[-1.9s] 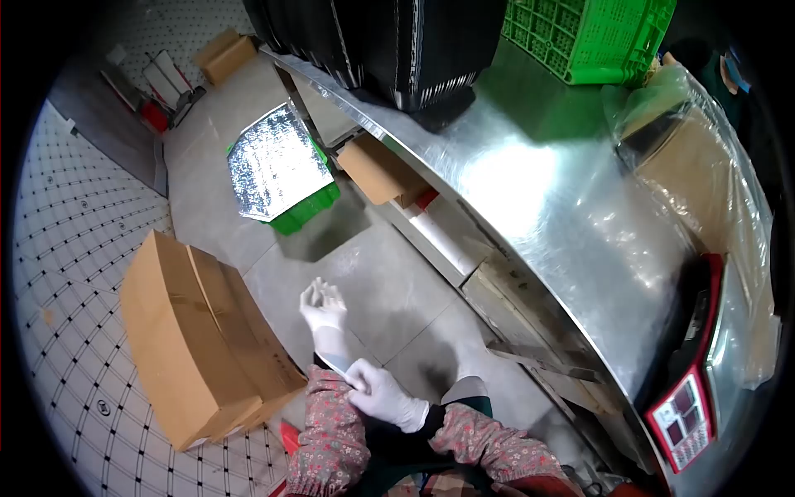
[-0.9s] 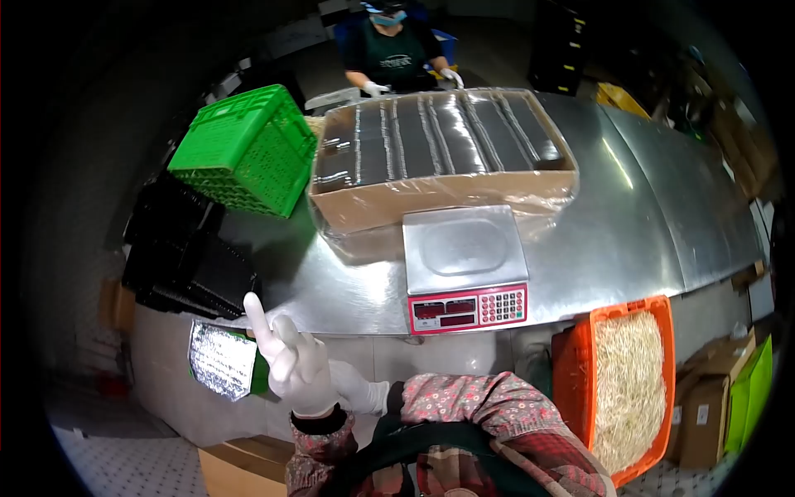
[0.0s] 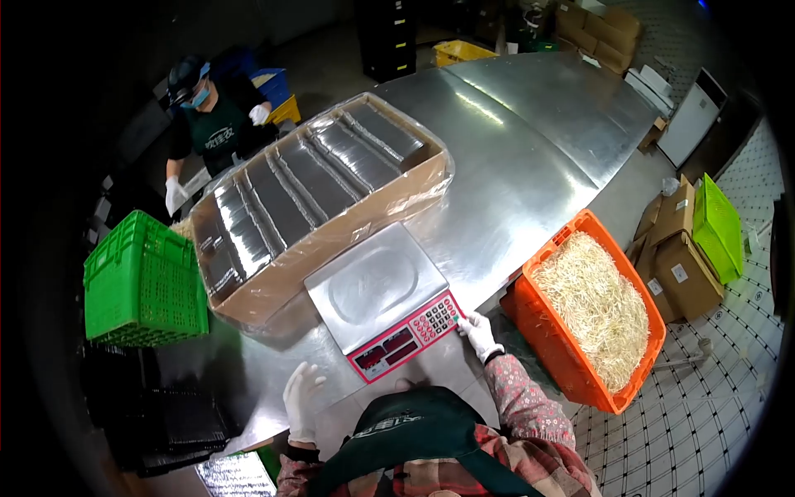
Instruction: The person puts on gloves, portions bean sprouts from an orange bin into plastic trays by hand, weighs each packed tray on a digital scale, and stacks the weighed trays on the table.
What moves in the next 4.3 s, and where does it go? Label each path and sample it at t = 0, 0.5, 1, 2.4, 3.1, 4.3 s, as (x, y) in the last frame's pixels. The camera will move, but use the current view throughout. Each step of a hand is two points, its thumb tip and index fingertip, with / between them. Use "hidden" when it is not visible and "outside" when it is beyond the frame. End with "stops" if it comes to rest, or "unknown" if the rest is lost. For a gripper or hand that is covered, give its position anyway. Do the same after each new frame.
stack of black plastic trays: hidden hidden hidden (213, 403) (249, 384) (268, 390)
left hand: (296, 374)/(302, 362) (389, 341)/(407, 334) (456, 344)/(472, 301) (201, 454)/(197, 434) (273, 418)/(244, 401) (277, 412)/(271, 410)
right hand: (456, 320)/(455, 312) (465, 333)/(460, 320) (460, 358)/(430, 351) (217, 373)/(212, 361) (363, 418)/(359, 410) (499, 405)/(504, 405)

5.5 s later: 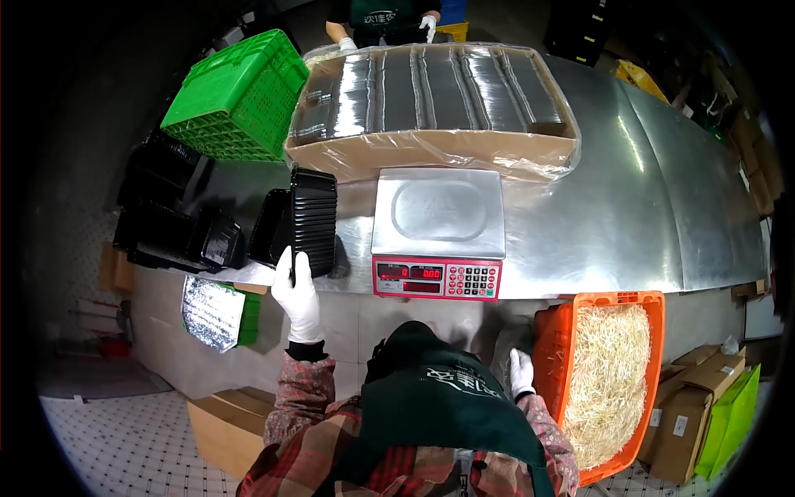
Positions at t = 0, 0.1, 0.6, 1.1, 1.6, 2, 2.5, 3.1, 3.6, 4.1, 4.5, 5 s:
single black plastic tray: (313, 224) (309, 227) (303, 254) (432, 193) (566, 232) stops
small tuft of bean sprouts: hidden hidden hidden hidden hidden hidden hidden hidden hidden (610, 447) (670, 454) hidden
left hand: (299, 256)/(291, 245) (300, 262)/(292, 251) (292, 280)/(292, 271) (422, 244)/(421, 221) (540, 250)/(559, 239) (582, 377)/(610, 358) (577, 417)/(597, 405) (583, 384)/(589, 384) (584, 383)/(592, 384) stops
right hand: (512, 351)/(513, 351) (520, 325)/(520, 321) (489, 284)/(489, 279) (504, 342)/(515, 323) (510, 451)/(517, 447) (568, 481)/(586, 485) (577, 450)/(600, 448) (645, 466)/(646, 464) (657, 425)/(662, 424) (608, 453)/(615, 450) (679, 456)/(683, 456) (653, 406)/(657, 402)

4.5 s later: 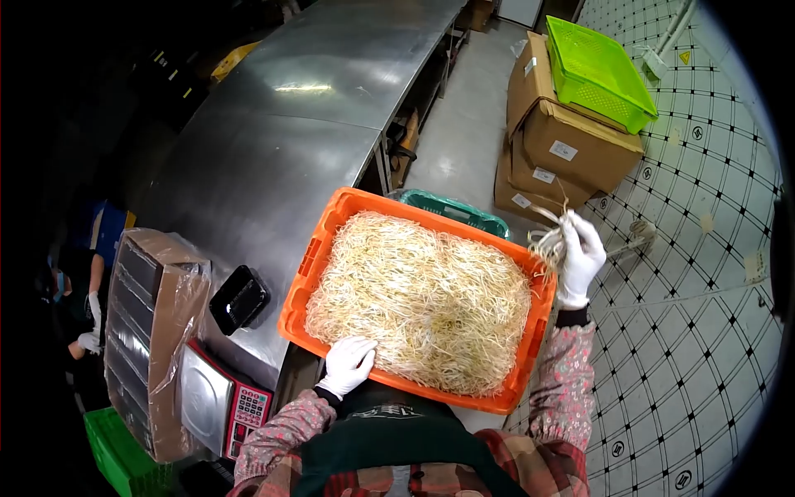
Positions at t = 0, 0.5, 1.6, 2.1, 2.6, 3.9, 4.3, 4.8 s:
small tuft of bean sprouts: hidden hidden hidden hidden (337, 250) (369, 176) hidden hidden
left hand: (372, 351)/(374, 344) (372, 355)/(375, 344) (342, 336)/(351, 319) (369, 334)/(361, 301) (372, 292)/(370, 270) (383, 298)/(371, 266) (379, 338)/(375, 307) (380, 339)/(377, 304)
right hand: (565, 225)/(569, 216) (469, 241)/(475, 225) (417, 231)/(424, 214) (343, 262)/(350, 235) (335, 251)/(339, 252) (375, 165)/(376, 163) (322, 286)/(321, 269) (343, 241)/(344, 238)

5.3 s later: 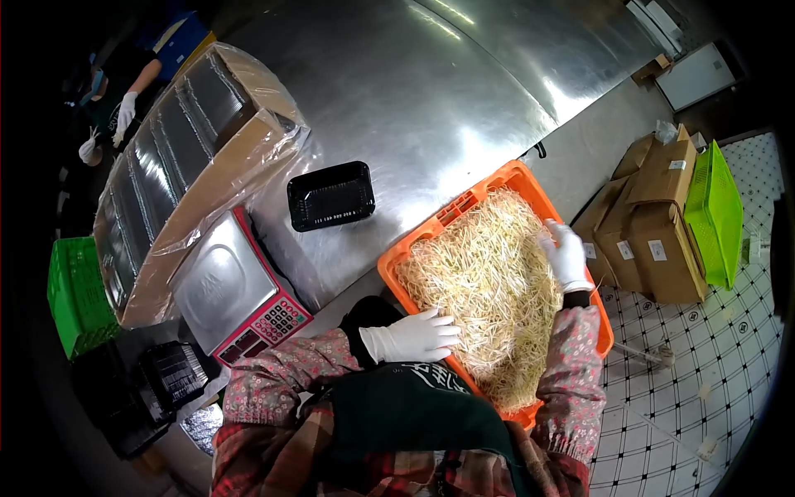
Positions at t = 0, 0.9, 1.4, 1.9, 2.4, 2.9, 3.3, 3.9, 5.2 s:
small tuft of bean sprouts: hidden hidden (534, 323) (584, 224) hidden hidden hidden hidden hidden
left hand: (441, 354)/(450, 341) (435, 321)/(454, 306) (444, 314)/(459, 300) (518, 239)/(526, 212) (502, 264)/(514, 235) (505, 264)/(518, 226) (520, 258)/(528, 220) (520, 244)/(520, 233) (446, 306)/(484, 266)
right hand: (537, 241)/(546, 224) (457, 338)/(478, 309) (544, 316)/(547, 311) (588, 241)/(601, 229) (502, 278)/(535, 258) (506, 268)/(535, 246) (533, 251)/(550, 236) (543, 272)/(545, 261) (474, 327)/(504, 291)

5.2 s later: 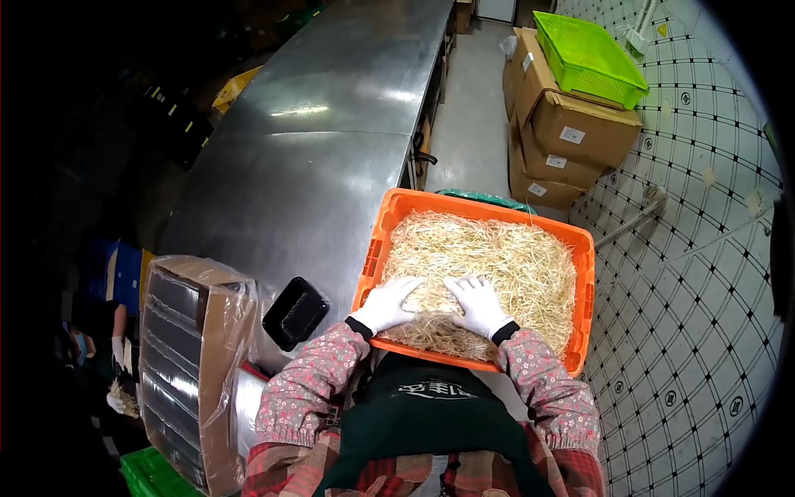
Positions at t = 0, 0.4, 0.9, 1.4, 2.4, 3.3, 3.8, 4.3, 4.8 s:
single black plastic tray: (296, 313) (296, 313) (296, 313) (296, 313) (296, 313) (294, 315) (308, 308) (309, 309) (311, 328)
handful of bean sprouts: (432, 298) (432, 298) (434, 296) (437, 291) (432, 281) (435, 274) (421, 299) (434, 285) (432, 294)
left hand: (414, 327)/(418, 278) (411, 325)/(420, 275) (406, 312)/(412, 283) (428, 332)/(435, 286) (407, 298)/(396, 273) (298, 317)/(287, 303) (277, 336)/(264, 345) (274, 339)/(270, 340) (271, 370)/(262, 365)
right hand: (452, 325)/(447, 282) (456, 320)/(447, 273) (471, 297)/(461, 271) (455, 303)/(451, 250) (459, 282)/(452, 243) (437, 299)/(440, 246) (427, 337)/(424, 278) (443, 319)/(433, 269) (433, 320)/(421, 273)

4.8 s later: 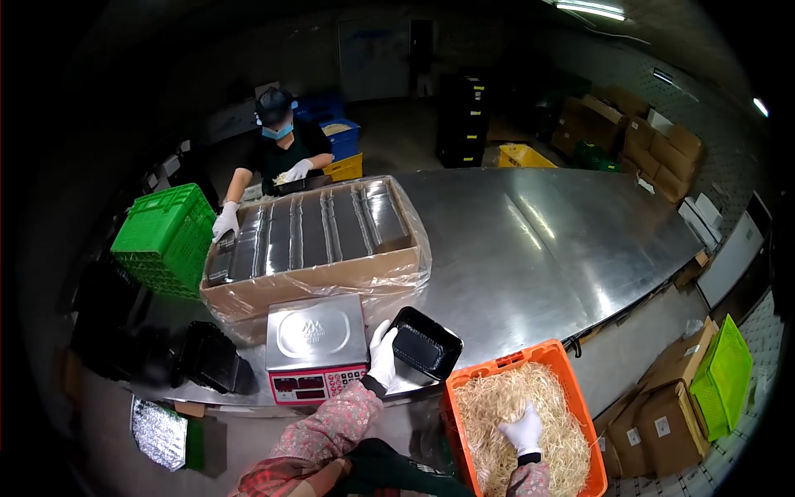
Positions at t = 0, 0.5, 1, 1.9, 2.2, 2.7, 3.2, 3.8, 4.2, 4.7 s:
single black plastic tray: (424, 343) (344, 302) (319, 318) (317, 319) (320, 320) (315, 319) (315, 318) (281, 339) (274, 342) (324, 313)
handful of bean sprouts: (514, 414) (384, 322) (322, 316) (315, 315) (326, 317) (314, 315) (313, 317) (286, 335) (280, 336) (332, 310)
left hand: (394, 329)/(389, 319) (341, 310)/(329, 284) (298, 322)/(289, 300) (312, 315)/(299, 290) (327, 325)/(316, 301) (311, 328)/(291, 299) (320, 331)/(310, 299) (293, 348)/(281, 321) (284, 348)/(270, 322) (334, 324)/(321, 298)
right hand: (497, 426)/(524, 398) (383, 323)/(376, 301) (312, 330)/(308, 315) (336, 321)/(319, 282) (347, 314)/(345, 303) (320, 294)/(319, 290) (313, 319)/(320, 296) (306, 286)/(305, 280) (362, 305)/(366, 301) (344, 348)/(343, 334)

